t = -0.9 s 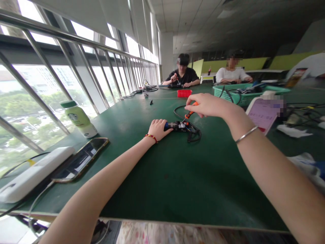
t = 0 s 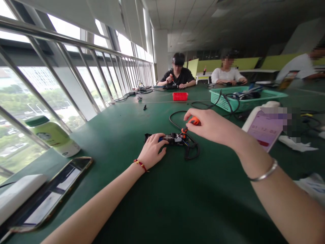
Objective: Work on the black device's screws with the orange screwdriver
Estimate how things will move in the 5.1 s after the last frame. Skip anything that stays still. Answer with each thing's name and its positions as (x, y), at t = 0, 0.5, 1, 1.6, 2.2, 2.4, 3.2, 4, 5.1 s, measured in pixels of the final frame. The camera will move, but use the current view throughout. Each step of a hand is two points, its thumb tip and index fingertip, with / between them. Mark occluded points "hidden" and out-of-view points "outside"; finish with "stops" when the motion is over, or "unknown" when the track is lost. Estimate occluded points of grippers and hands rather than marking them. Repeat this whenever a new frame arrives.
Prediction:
orange and black screwdriver: (189, 125) (187, 124) (188, 120) (189, 114) (191, 116) (191, 116) (189, 113) (187, 118) (195, 130)
left hand: (166, 148)/(169, 144) (165, 149)/(170, 143) (167, 148)/(171, 138) (166, 142)/(170, 135) (162, 144)/(165, 136) (162, 144)/(165, 137) stops
right hand: (188, 126)/(187, 124) (186, 125)/(184, 119) (186, 119)/(187, 116) (187, 113)/(188, 109) (190, 111)/(191, 117) (191, 116)/(190, 113) (187, 110)/(187, 115) (187, 117)/(188, 112) (200, 128)/(197, 127)

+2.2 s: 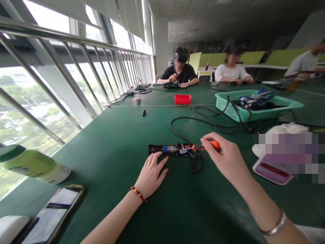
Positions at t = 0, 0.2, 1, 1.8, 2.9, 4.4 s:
orange and black screwdriver: (203, 146) (203, 145) (201, 145) (199, 150) (207, 164) (207, 164)
right hand: (203, 142)/(202, 145) (203, 146)/(201, 140) (200, 143)/(198, 144) (199, 150)/(199, 140) (214, 164)/(209, 157) (210, 171)/(210, 158)

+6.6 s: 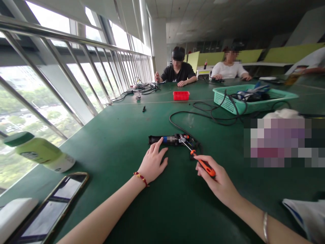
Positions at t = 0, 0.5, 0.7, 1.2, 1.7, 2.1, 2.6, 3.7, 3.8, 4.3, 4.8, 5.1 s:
orange and black screwdriver: (200, 160) (208, 156) (207, 156) (208, 157) (205, 155) (206, 139) (205, 132) (206, 129) (207, 131) (206, 137) (206, 139) (203, 136)
right hand: (199, 169)/(194, 160) (208, 160)/(205, 156) (208, 161)/(203, 156) (209, 160)/(205, 157) (215, 157)/(205, 153) (210, 140)/(208, 135) (205, 130)/(203, 131) (207, 130)/(208, 123) (205, 128)/(209, 130) (207, 132)/(210, 136) (205, 139)/(206, 136) (201, 136)/(204, 134)

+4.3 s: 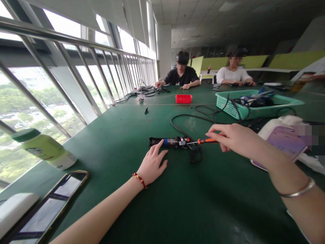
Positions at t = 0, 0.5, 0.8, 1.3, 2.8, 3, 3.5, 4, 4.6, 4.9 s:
right hand: (208, 135)/(212, 140) (206, 142)/(207, 140) (202, 139)/(205, 138) (204, 138)/(205, 137) (206, 136)/(204, 128) (207, 137)/(205, 131) (205, 141)/(203, 137) (209, 140)/(203, 133) (208, 140)/(206, 133) (206, 140)/(206, 137)

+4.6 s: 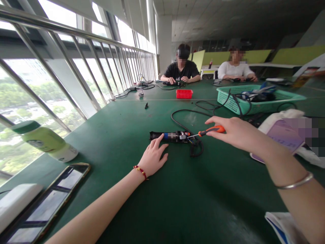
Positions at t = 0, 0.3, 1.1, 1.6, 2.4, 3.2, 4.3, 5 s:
orange and black screwdriver: (207, 131) (206, 134) (206, 133) (204, 135) (199, 131) (200, 132) (194, 128) (184, 176)
left hand: (167, 154)/(169, 146) (167, 154)/(169, 146) (167, 154)/(169, 146) (167, 154)/(169, 146) (167, 154)/(168, 146) (166, 151)/(165, 139) stops
right hand: (208, 132)/(206, 127) (206, 133)/(206, 130) (206, 135)/(207, 132) (202, 137)/(203, 135) (195, 132)/(202, 132) (197, 133)/(202, 135) (192, 133)/(191, 128) (185, 188)/(180, 181)

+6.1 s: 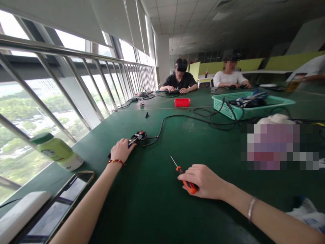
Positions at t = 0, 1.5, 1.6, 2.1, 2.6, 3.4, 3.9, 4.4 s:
orange and black screwdriver: (183, 177) (193, 135) (193, 135) (192, 137) stops
black corded device with blue band: (131, 142) (163, 142) (168, 140) (173, 139) stops
left hand: (136, 143)/(130, 145) (162, 146)/(160, 138) (169, 143)/(167, 136) (161, 136)/(162, 132) (127, 152)/(133, 153) (190, 156)/(187, 154) (189, 154)/(187, 154) (189, 157)/(189, 157)
right hand: (185, 188)/(179, 183) (193, 141)/(190, 135) (192, 140)/(189, 134) (192, 141)/(188, 137) stops

